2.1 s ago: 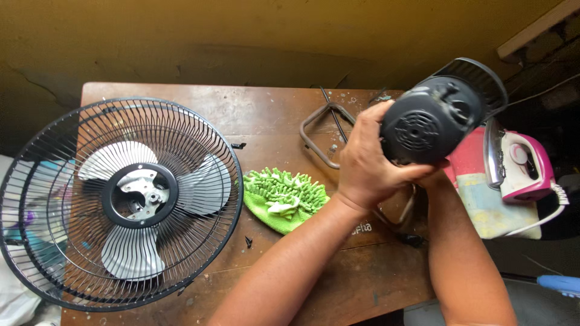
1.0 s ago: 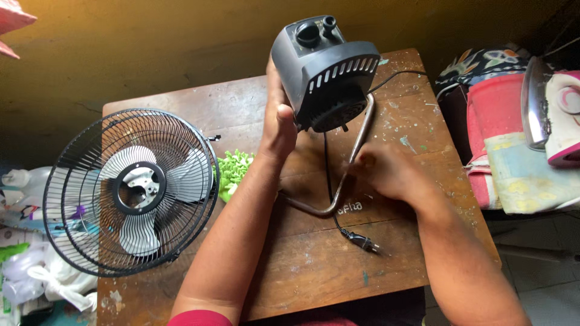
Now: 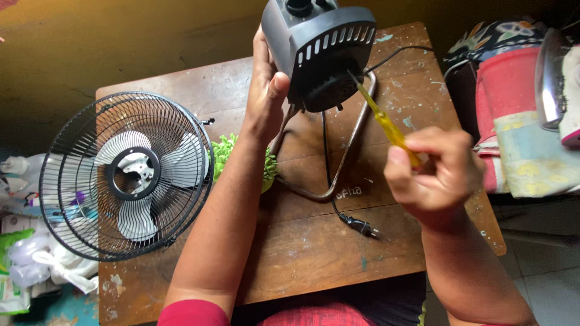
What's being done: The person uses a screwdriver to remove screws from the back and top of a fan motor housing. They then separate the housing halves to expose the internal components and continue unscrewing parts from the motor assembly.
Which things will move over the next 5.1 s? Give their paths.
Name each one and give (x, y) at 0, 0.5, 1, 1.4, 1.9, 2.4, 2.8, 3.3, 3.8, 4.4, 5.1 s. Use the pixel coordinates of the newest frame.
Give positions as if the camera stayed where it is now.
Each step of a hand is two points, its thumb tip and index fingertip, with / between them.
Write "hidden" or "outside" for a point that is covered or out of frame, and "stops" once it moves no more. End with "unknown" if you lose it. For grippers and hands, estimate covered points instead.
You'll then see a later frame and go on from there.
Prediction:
black fan motor housing on metal stand: (317, 50) (316, 53) (311, 54) (310, 54) (312, 56) (307, 56) (307, 56) (308, 53) (307, 51) stops
yellow-handled screwdriver: (388, 127) (405, 116) (395, 127) (393, 129) (392, 130) (387, 132) (388, 132) (385, 130) (376, 127) (363, 126) (354, 116)
left hand: (280, 87)/(274, 19) (275, 89)/(292, 38) (281, 74)/(280, 33) (281, 74)/(288, 41) (283, 78)/(287, 43) (275, 78)/(284, 38) (278, 77)/(283, 34) (278, 78)/(288, 43) (274, 74)/(285, 35) (269, 74)/(279, 32) (277, 76)/(278, 30)
right hand: (398, 146)/(419, 142) (403, 133)/(422, 110) (393, 133)/(406, 120) (397, 131)/(403, 125) (395, 131)/(399, 130) (389, 135)/(397, 135) (392, 137)/(389, 135) (385, 134)/(387, 127) (378, 134)/(372, 130) (367, 131)/(365, 129) (370, 122)/(356, 142)

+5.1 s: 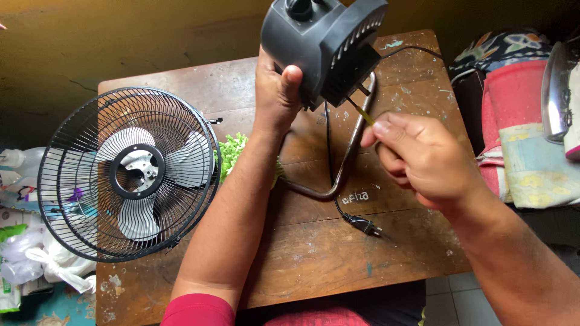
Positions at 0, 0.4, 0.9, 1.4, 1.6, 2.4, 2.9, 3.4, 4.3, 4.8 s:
yellow-handled screwdriver: (369, 120) (368, 118) (368, 118) (384, 130) (387, 128) (388, 128) (383, 123) (390, 124) (383, 118) (380, 114)
left hand: (294, 77)/(293, 31) (296, 82)/(291, 28) (295, 82)/(293, 34) (290, 79)/(288, 32) (295, 79)/(289, 33) (292, 81)/(286, 37) (293, 81)/(287, 37) (297, 83)/(289, 36) (297, 83)/(289, 38) (297, 78)/(281, 29)
right hand: (385, 126)/(369, 146) (377, 130)/(368, 140) (372, 128)/(376, 132) (383, 131)/(392, 133) (379, 127)/(393, 126) (378, 129)/(394, 127) (383, 125)/(390, 126) (388, 125)/(396, 127) (381, 119)/(386, 116) (366, 104)/(369, 102)

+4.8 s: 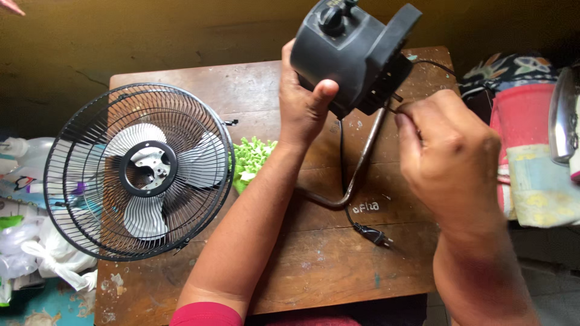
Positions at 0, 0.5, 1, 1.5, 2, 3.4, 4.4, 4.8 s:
black fan motor housing on metal stand: (351, 57) (352, 61) (353, 61) (353, 60) (352, 61) (349, 62) (326, 67) (332, 68)
yellow-handled screwdriver: (413, 129) (411, 125) (410, 120) (410, 134) (406, 137) hidden (469, 109) (446, 124)
left hand: (333, 89)/(313, 38) (333, 92)/(314, 40) (333, 92)/(315, 37) (332, 90)/(316, 40) (333, 92)/(315, 42) (329, 95)/(316, 48) (288, 87)/(303, 50) (292, 77)/(307, 47)
right hand: (402, 119)/(405, 117) (383, 109)/(393, 108) (383, 109)/(390, 103) (387, 108)/(396, 120) (382, 115)/(391, 117) (472, 107)/(460, 110) (459, 109)/(471, 108) (440, 124)/(445, 137)

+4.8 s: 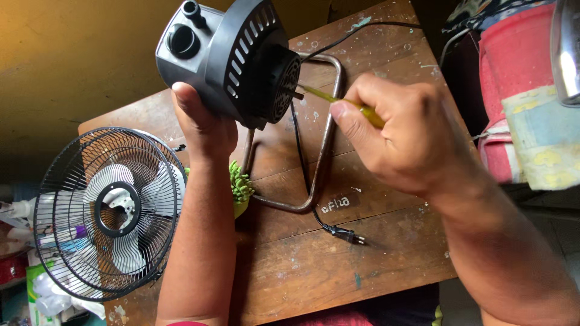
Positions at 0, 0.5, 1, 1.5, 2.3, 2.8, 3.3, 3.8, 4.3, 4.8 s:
yellow-handled screwdriver: (349, 106) (344, 105) (319, 90) (309, 88) (311, 88) (338, 90) (345, 83) (342, 85) (325, 80) (321, 79)
left hand: (174, 97)/(205, 51) (173, 80)/(200, 45) (191, 72)/(199, 36) (200, 70)/(200, 33) (195, 67)/(197, 32) (194, 65)/(198, 32) (197, 66)/(200, 32) stops
right hand: (339, 109)/(355, 120) (331, 105)/(338, 116) (329, 94)/(339, 130) (319, 94)/(342, 122) (310, 90)/(345, 100) (327, 91)/(348, 90) (335, 95)/(355, 80) (334, 91)/(362, 85) (334, 81)/(350, 83) (333, 90)/(349, 81)

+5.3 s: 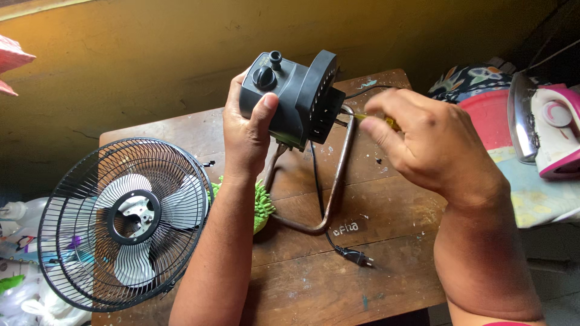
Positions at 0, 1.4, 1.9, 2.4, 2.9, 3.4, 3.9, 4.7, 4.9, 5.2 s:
yellow-handled screwdriver: (370, 119) (369, 127) (369, 126) (370, 125) (370, 124) (371, 124) (407, 123) (398, 123) (395, 123) (392, 123)
small black screw: hidden hidden hidden hidden hidden (343, 112) (361, 135) (378, 156) stops
right hand: (366, 124)/(376, 110) (343, 113)/(344, 109) (342, 113)/(347, 108) (344, 113)/(345, 107) (344, 113)/(348, 114) (344, 114)/(351, 110) (386, 126)/(392, 120) (386, 150)/(387, 143) (400, 117)/(397, 113) (390, 121)/(387, 107)

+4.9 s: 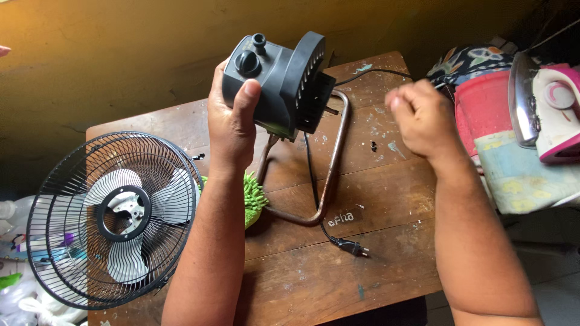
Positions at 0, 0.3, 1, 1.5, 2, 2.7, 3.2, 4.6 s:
yellow-handled screwdriver: (388, 109) (384, 109) (368, 115) (366, 117) (367, 116) (366, 117) (362, 116) (346, 102)
left hand: (250, 86)/(248, 57) (246, 87)/(247, 57) (232, 85)/(242, 61) (234, 88)/(241, 59) (235, 87)/(243, 61) (235, 87)/(242, 59) (237, 90)/(244, 61) (244, 90)/(244, 60)
right hand: (395, 103)/(392, 99) (383, 107)/(379, 92) (366, 120)/(365, 111) (364, 121)/(364, 115) (364, 122)/(364, 112) (363, 122)/(362, 111) (361, 119)/(355, 118) (356, 107)/(372, 122)

